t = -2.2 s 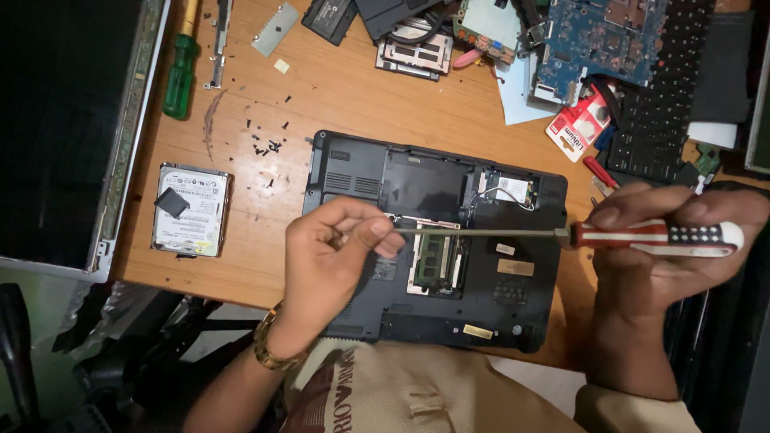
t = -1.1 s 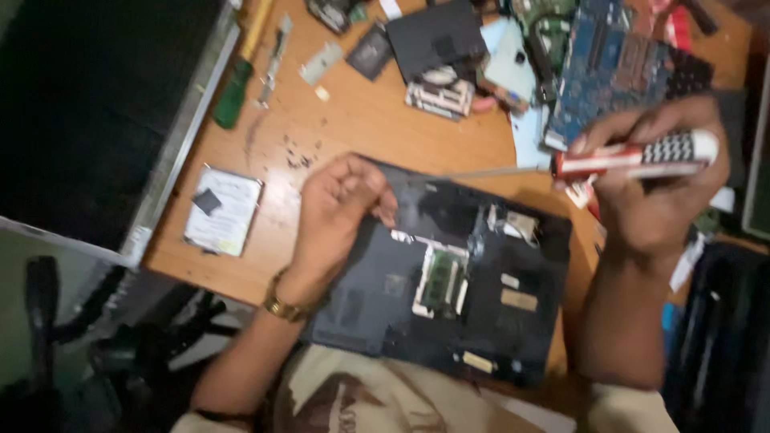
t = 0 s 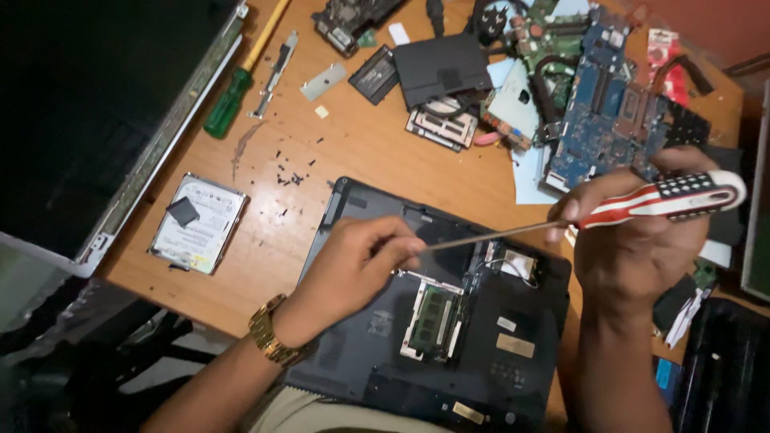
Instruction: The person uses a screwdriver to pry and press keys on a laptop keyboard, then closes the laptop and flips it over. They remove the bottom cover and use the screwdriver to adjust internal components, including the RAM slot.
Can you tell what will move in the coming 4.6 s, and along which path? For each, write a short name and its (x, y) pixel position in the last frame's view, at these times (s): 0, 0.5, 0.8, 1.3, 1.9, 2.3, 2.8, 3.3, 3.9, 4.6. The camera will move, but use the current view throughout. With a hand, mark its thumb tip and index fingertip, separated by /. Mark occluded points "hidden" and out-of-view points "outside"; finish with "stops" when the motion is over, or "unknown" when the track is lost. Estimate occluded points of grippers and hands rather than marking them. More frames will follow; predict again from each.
stars-and-stripes screwdriver: (585, 220) (535, 272) (520, 290) (582, 281) (624, 280) (609, 286) (536, 262) (510, 267) (477, 290) (470, 284)
left hand: (415, 245)/(413, 253) (403, 223)/(407, 215) (411, 239)/(416, 227) (426, 287)/(420, 246) (427, 265)/(425, 255) (416, 262)/(424, 255) (384, 225)/(406, 205) (405, 245)/(412, 225) (425, 290)/(416, 261) (397, 276)/(418, 274)
right hand: (647, 220)/(649, 162) (592, 275)/(580, 232) (624, 304)/(564, 265) (657, 315)/(633, 280) (674, 338)/(661, 295) (679, 314)/(636, 281) (507, 268)/(482, 268) (463, 281)/(463, 269) (430, 298)/(429, 277) (436, 303)/(429, 273)

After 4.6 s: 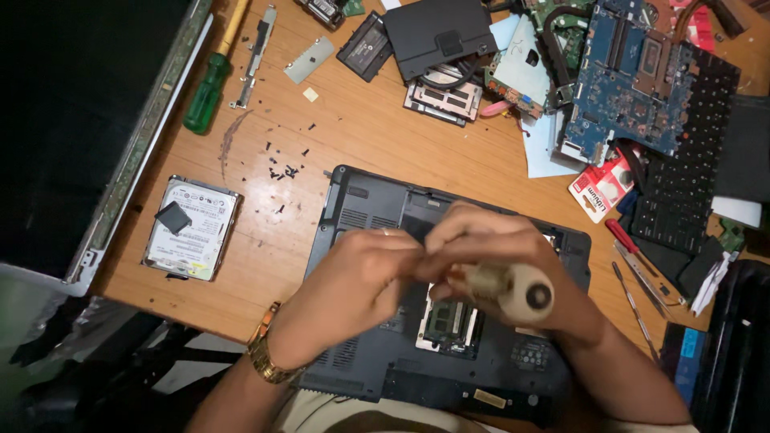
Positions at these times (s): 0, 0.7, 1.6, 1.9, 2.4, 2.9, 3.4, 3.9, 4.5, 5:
stars-and-stripes screwdriver: (475, 280) (476, 295) (566, 246) (642, 240) (650, 251) (674, 293) (670, 280) (684, 253) (609, 283) (566, 287)
left hand: (396, 273)/(419, 270) (395, 291)/(416, 278) (324, 201)/(328, 195) (310, 157)/(306, 156) (354, 167)/(344, 157) (399, 248)/(392, 235) (413, 255)/(408, 251) (428, 255)/(448, 252) (442, 255)/(447, 253) (466, 285)/(475, 274)
right hand: (440, 303)/(430, 271) (451, 315)/(440, 293) (508, 255)/(507, 247) (597, 228)/(594, 212) (592, 248)/(594, 231) (656, 269)/(628, 265) (627, 247)/(624, 255) (633, 267)/(572, 264) (535, 277)/(522, 284) (494, 292)/(496, 285)

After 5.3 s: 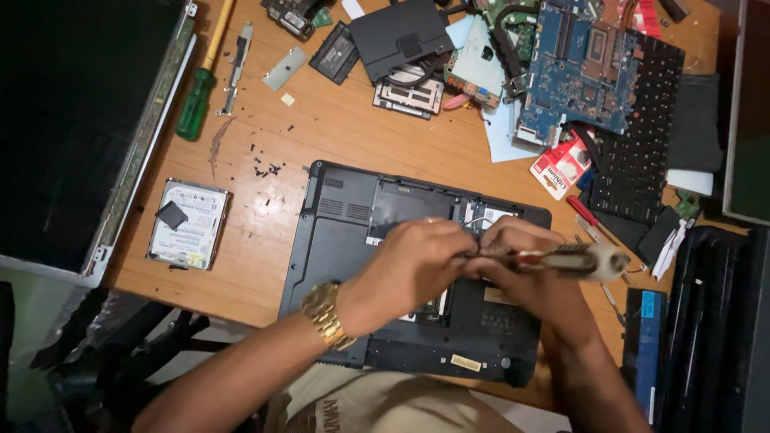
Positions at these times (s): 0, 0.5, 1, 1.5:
stars-and-stripes screwdriver: (541, 259) (538, 256) (524, 274) (523, 279)
left hand: (469, 266)/(465, 256) (468, 271)/(471, 260) (468, 271)/(468, 264) (450, 276)/(470, 267)
right hand: (465, 268)/(488, 263) (482, 266)/(511, 260) (487, 278)/(502, 269) (491, 276)/(485, 271)

